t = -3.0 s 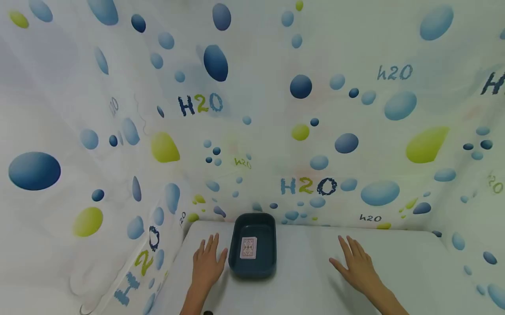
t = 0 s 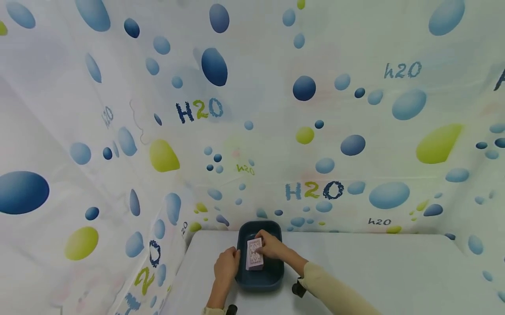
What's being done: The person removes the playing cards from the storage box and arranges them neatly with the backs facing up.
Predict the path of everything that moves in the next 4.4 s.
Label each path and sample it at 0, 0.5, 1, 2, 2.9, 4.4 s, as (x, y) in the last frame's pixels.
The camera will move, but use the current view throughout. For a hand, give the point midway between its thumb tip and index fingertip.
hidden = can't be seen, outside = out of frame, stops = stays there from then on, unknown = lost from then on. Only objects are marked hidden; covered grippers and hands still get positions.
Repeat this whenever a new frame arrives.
red-backed playing card: (255, 252) (266, 250) (285, 250) (303, 260) stops
right hand: (250, 244) (260, 243) (279, 242) (296, 254) (289, 243) (250, 253)

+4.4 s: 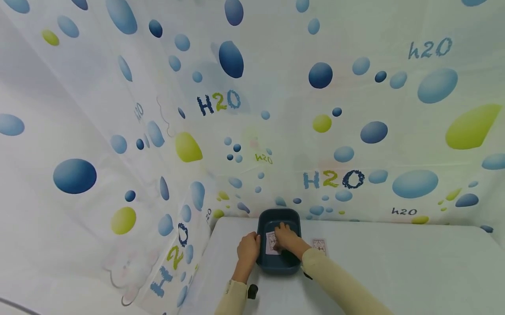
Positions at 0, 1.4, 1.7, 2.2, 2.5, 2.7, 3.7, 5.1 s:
red-backed playing card: (273, 243) (277, 235) (292, 234) (322, 243) (336, 248) stops
right hand: (269, 240) (275, 229) (290, 227) (318, 236) (331, 240) (332, 241) (327, 234) (268, 239)

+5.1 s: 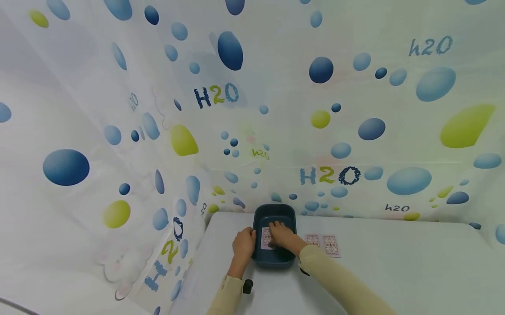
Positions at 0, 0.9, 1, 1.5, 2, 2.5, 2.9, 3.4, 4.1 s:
red-backed playing card: (268, 238) (269, 235) (269, 235) (273, 236) (291, 236) (310, 237) (324, 240) (340, 245) (351, 245)
right hand: (263, 234) (265, 230) (265, 230) (269, 229) (287, 229) (305, 230) (318, 233) (334, 238) (345, 238)

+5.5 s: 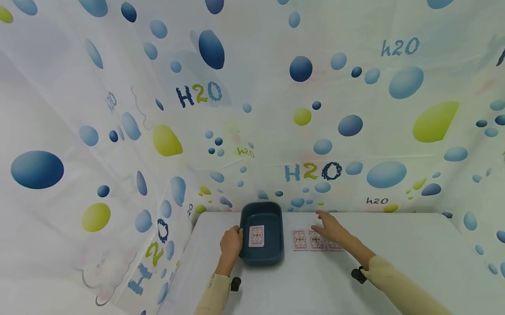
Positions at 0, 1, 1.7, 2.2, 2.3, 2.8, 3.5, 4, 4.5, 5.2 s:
red-backed playing card: (256, 236) (256, 236) (256, 236) (256, 234) (255, 233) (254, 231) (270, 232) (290, 229) (310, 230) (339, 239)
right hand: (308, 220) (260, 219) (251, 233) (251, 231) (251, 230) (250, 226) (267, 225) (286, 222) (305, 223) (334, 233)

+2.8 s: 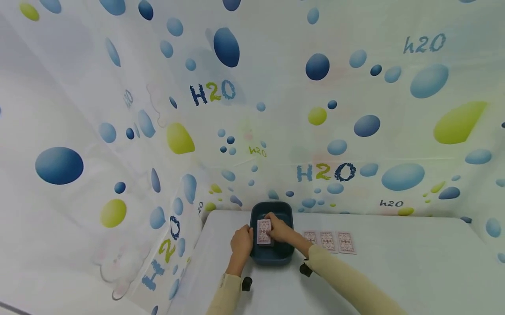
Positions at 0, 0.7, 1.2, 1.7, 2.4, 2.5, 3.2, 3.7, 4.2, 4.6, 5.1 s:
red-backed playing card: (264, 231) (281, 233) (302, 230) (322, 232) (352, 242) (358, 241) (365, 241) stops
right hand: (260, 225) (277, 225) (297, 222) (316, 224) (346, 235) (352, 235) (358, 236) (359, 234) (341, 229) (322, 225) (297, 223)

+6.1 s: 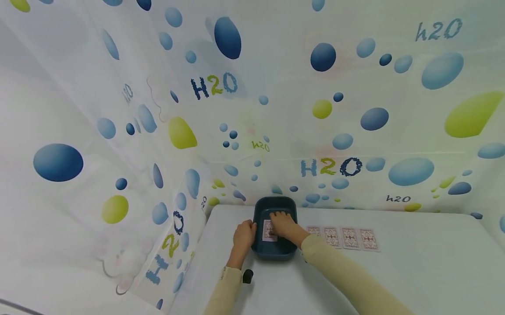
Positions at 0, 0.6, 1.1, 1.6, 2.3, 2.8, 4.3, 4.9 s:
red-backed playing card: (270, 230) (270, 230) (269, 228) (270, 229) (295, 225) (318, 224) (390, 241) (388, 239)
right hand: (265, 224) (267, 228) (266, 223) (269, 221) (292, 216) (315, 214) (385, 230) (383, 231)

